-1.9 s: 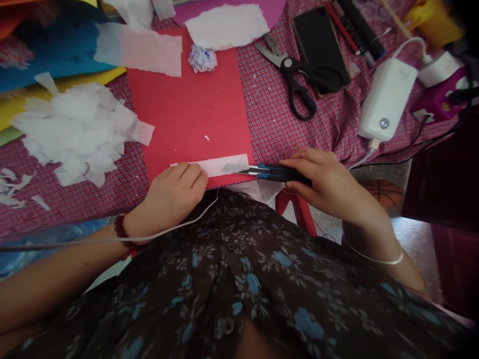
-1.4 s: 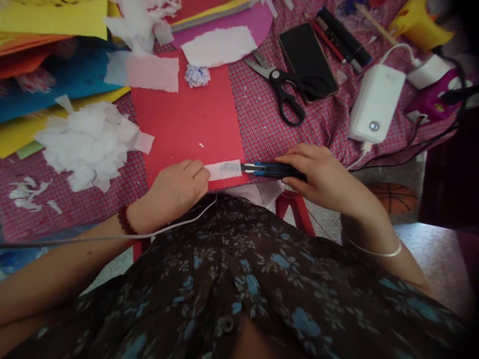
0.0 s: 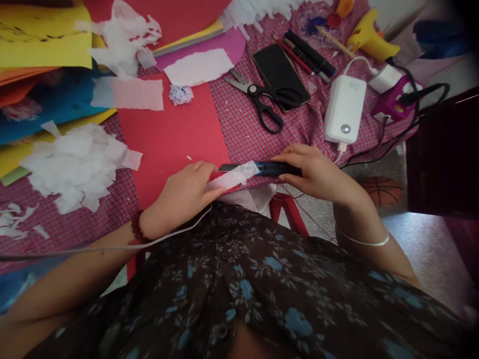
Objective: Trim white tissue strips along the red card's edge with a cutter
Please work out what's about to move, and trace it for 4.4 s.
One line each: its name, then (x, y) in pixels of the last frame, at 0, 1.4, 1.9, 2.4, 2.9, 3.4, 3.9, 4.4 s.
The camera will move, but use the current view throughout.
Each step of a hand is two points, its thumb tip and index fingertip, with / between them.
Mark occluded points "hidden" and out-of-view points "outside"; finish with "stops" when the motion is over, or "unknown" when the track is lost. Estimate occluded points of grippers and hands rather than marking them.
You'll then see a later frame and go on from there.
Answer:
blue and black utility knife: (265, 169) (271, 162) (266, 167) (259, 176) (255, 178) (253, 188) (253, 187) (250, 183)
white tissue strip: (223, 181) (216, 176) (216, 177) (214, 178) (216, 180) (216, 181) (212, 179) (214, 178)
left hand: (217, 186)/(214, 177) (206, 175)/(214, 175) (211, 179)/(210, 188) (205, 171)/(204, 168) (232, 171)/(240, 150) (231, 168)/(240, 147) (219, 169)/(228, 150) (218, 171)/(230, 150)
right hand: (279, 175)/(264, 166) (286, 167)/(274, 154) (283, 173)/(270, 160) (270, 180)/(257, 169) (266, 182)/(251, 172) (266, 193)/(253, 181) (267, 193)/(255, 181) (264, 189)/(248, 176)

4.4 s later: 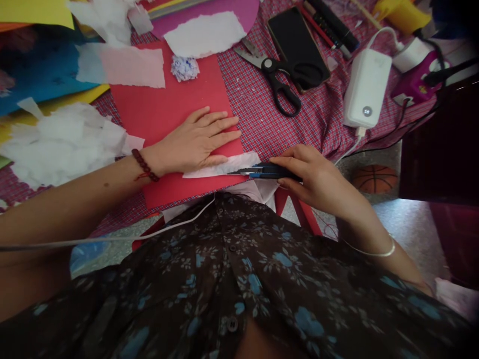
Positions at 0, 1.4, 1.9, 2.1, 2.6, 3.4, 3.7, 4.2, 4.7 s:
blue and black utility knife: (265, 172) (263, 180) (282, 164) (284, 153) (285, 152) (282, 153) (284, 154) (280, 158) (285, 160)
white tissue strip: (222, 167) (242, 165) (234, 165) (239, 155) stops
left hand: (228, 158)/(240, 135) (246, 159)/(239, 157) (250, 148)/(253, 150) (254, 137)/(256, 139) (245, 147)/(246, 126) (258, 143)/(258, 118) (251, 141)/(261, 118) stops
right hand: (280, 177)/(262, 164) (278, 188)/(266, 174) (299, 169)/(283, 156) (304, 156)/(288, 145) (300, 155)/(285, 144) (295, 155)/(279, 145) (296, 156)/(280, 146) (289, 161)/(271, 152) (298, 164)/(284, 153)

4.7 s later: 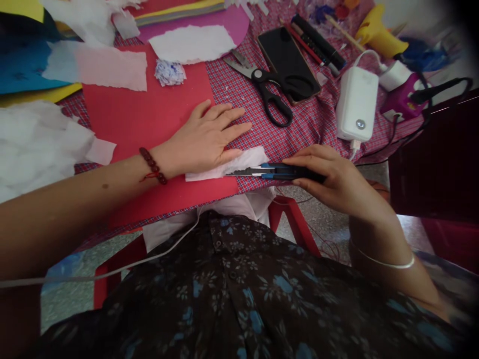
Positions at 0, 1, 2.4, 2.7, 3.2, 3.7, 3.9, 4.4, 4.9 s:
blue and black utility knife: (277, 173) (282, 169) (254, 169) (250, 174) (250, 175) (246, 175) (244, 172) (244, 172) (246, 181)
white tissue strip: (228, 166) (225, 166) (220, 166) (218, 169) (222, 168) (217, 167) stops
left hand: (238, 151)/(251, 125) (241, 147)/(247, 128) (221, 161)/(227, 140) (215, 160)/(223, 143) (216, 167)/(215, 155) (200, 165)/(192, 171) (193, 166)/(187, 171) (222, 158)/(231, 136) (220, 157)/(230, 139)
right hand: (291, 177)/(275, 164) (291, 174)/(275, 162) (264, 174)/(244, 166) (260, 178)/(241, 169) (263, 178)/(247, 171) (262, 178)/(245, 170) (261, 176)/(240, 168) (259, 177)/(237, 168) (262, 189)/(243, 175)

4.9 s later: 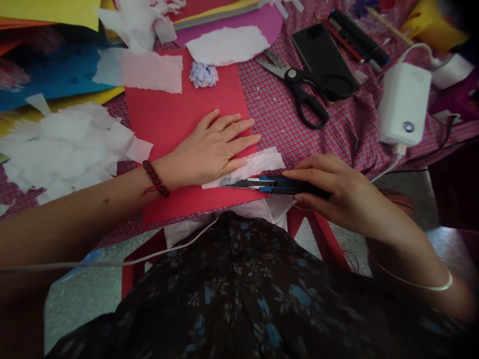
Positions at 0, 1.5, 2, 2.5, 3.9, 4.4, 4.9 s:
blue and black utility knife: (277, 184) (257, 181) (261, 181) (261, 182) (272, 196) (285, 143) (293, 150)
white tissue strip: (244, 169) (239, 165) (239, 169) (236, 170) (238, 169) (246, 161) (186, 110)
left hand: (250, 159)/(258, 140) (228, 164)/(236, 138) (237, 172)/(252, 150) (234, 172)/(251, 148) (228, 169)/(246, 146) (236, 172)/(234, 168) (207, 83)/(185, 114)
right hand: (294, 194)/(274, 178) (277, 187)/(259, 178) (277, 187)/(258, 176) (275, 187)/(254, 175) (285, 206)/(273, 187) (295, 159)/(293, 138) (260, 102)/(246, 98)

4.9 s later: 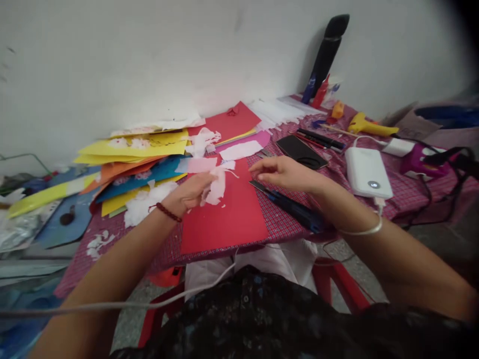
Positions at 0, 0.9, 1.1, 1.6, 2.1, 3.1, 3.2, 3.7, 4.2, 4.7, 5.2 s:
white tissue strip: (217, 183) (199, 137) (199, 137) (199, 137) (199, 137) hidden hidden hidden hidden hidden hidden
white tissue strip: (197, 165) (197, 165) (200, 165) (219, 179) (237, 227) (233, 232) (232, 231) (230, 230) stops
left hand: (228, 172)/(216, 185) (205, 161)/(203, 162) (205, 176)/(205, 183) (218, 180)/(211, 186) (235, 231)/(234, 213) (215, 248)/(219, 245) (211, 246)/(215, 244) (205, 232)/(201, 243) (207, 230)/(203, 242) (205, 230)/(199, 243) (205, 230)/(198, 242)
right hand: (255, 178)/(248, 176) (253, 163)/(243, 166) (252, 164)/(242, 166) (253, 175)/(240, 164) (260, 228)/(259, 234) (255, 233)/(253, 238) (256, 231)/(255, 237) (254, 221)/(249, 218) (257, 220)/(249, 211) (256, 219)/(249, 211) (257, 215)/(251, 205)

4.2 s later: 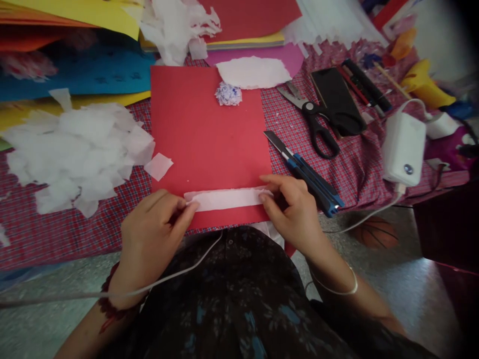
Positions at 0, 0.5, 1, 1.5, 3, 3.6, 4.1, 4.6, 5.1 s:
white tissue strip: (227, 198) (223, 198) (225, 195) (224, 194) (224, 198) (225, 197) (224, 197) (241, 198) (256, 199)
left hand: (190, 201)/(183, 217) (186, 200)/(177, 217) (186, 199)/(176, 215) (186, 198)/(176, 212) (238, 221)/(243, 208) (192, 240)/(198, 218) (210, 240)/(212, 213) (238, 196)/(236, 197) (259, 188)/(247, 199)
right hand: (264, 193)/(256, 180) (263, 191)/(255, 180) (268, 188)/(260, 172) (268, 190)/(259, 172) (258, 221)/(248, 199) (253, 233)/(243, 210) (249, 236)/(232, 218) (276, 230)/(262, 218) (272, 228)/(256, 217)

